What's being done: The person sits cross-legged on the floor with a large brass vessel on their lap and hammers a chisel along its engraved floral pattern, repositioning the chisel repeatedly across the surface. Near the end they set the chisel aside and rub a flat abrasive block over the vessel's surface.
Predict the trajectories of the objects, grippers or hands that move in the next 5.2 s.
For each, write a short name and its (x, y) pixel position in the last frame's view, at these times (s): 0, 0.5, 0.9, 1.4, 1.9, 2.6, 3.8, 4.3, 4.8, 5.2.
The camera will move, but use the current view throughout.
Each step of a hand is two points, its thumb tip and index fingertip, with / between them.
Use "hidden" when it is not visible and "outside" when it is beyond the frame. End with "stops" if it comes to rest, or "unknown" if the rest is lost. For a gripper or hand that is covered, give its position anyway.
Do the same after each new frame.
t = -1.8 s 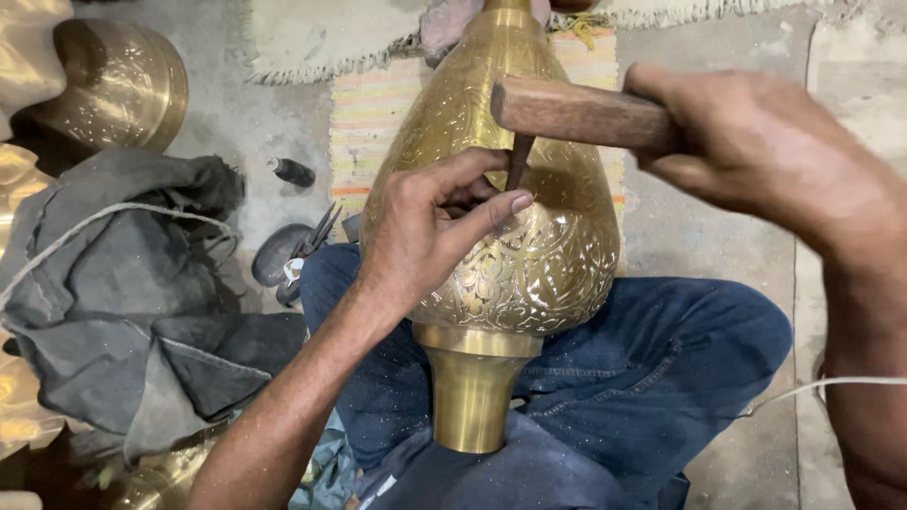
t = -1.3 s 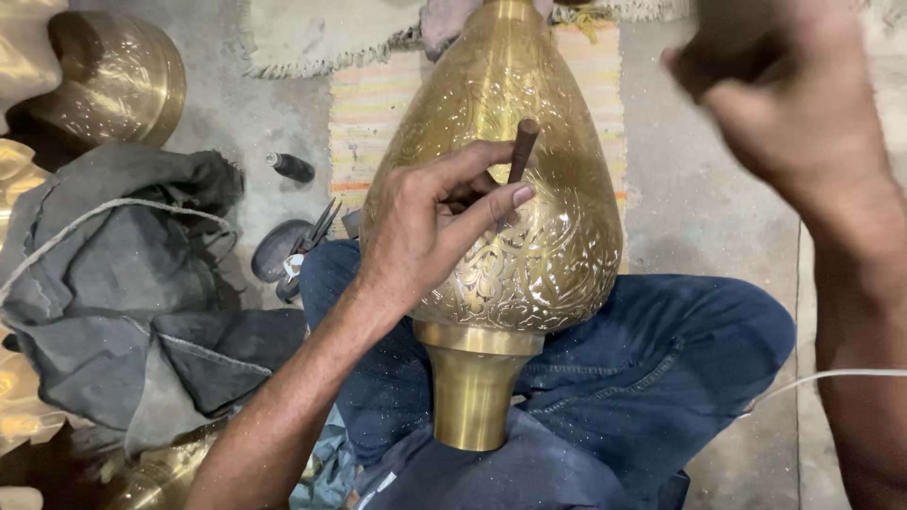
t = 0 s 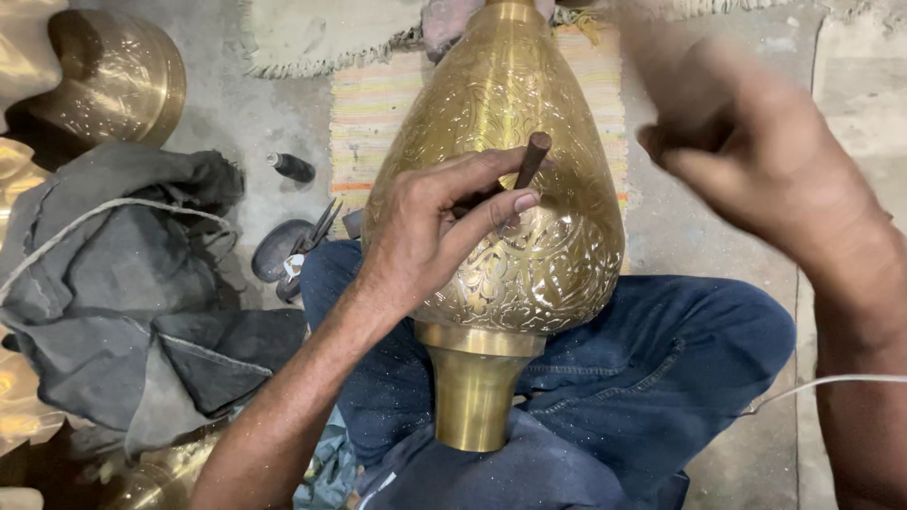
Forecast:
wooden mallet stick: (677, 78) (596, 163) (584, 155) (569, 173) (706, 239) (578, 460) stops
small metal chisel: (530, 166) (452, 151) (200, 216) hidden hidden hidden (435, 285) stops
gray abrasive block: (354, 224) (354, 224) (354, 224) (358, 220) (340, 179) (480, 245) stops
left hand: (521, 209)/(521, 166) (464, 186)/(457, 149) (229, 201)/(221, 213) (340, 191)/(335, 180) (349, 207)/(290, 181) (422, 270)/(420, 225) (449, 306)/(459, 251) (448, 327)/(458, 265) (446, 323)/(454, 268) (441, 319)/(453, 263)
right hand: (652, 158)/(675, 115) (643, 203)/(658, 171) (618, 194)/(643, 172) (610, 210)/(636, 180) (674, 272)/(723, 256) (533, 320)/(571, 229) (455, 307)/(498, 184) (456, 308)/(493, 187) stops

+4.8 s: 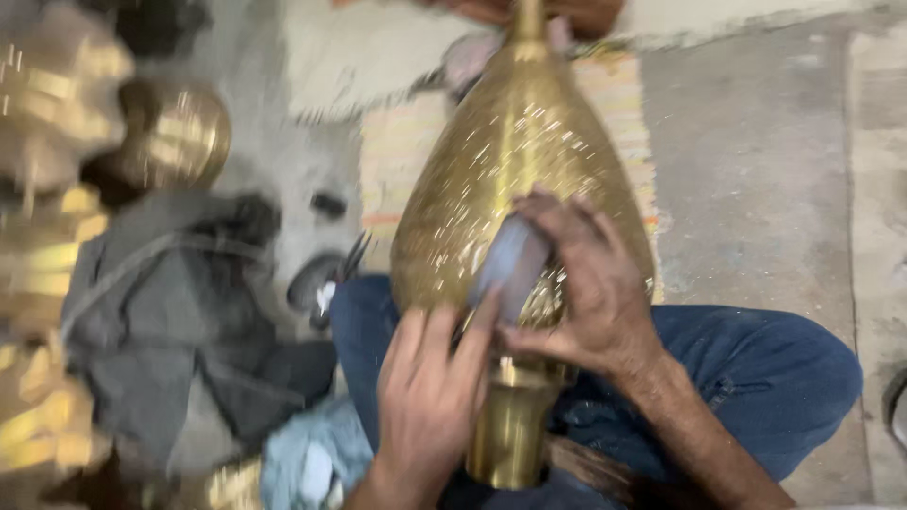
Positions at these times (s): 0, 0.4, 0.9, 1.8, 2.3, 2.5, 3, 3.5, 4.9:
left hand: (483, 345)/(490, 288) (477, 341)/(488, 283) (483, 337)/(487, 278) (483, 332)/(485, 276) (488, 334)/(486, 281) (485, 334)/(488, 281) (481, 335)/(489, 287) (477, 343)/(485, 289) (465, 326)/(473, 272)

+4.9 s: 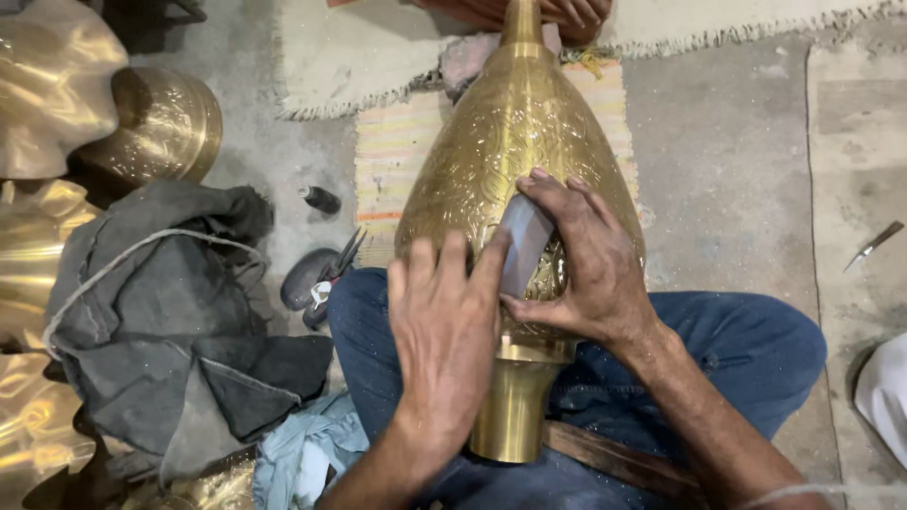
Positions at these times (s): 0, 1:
left hand: (481, 295)/(490, 243) (474, 315)/(478, 260)

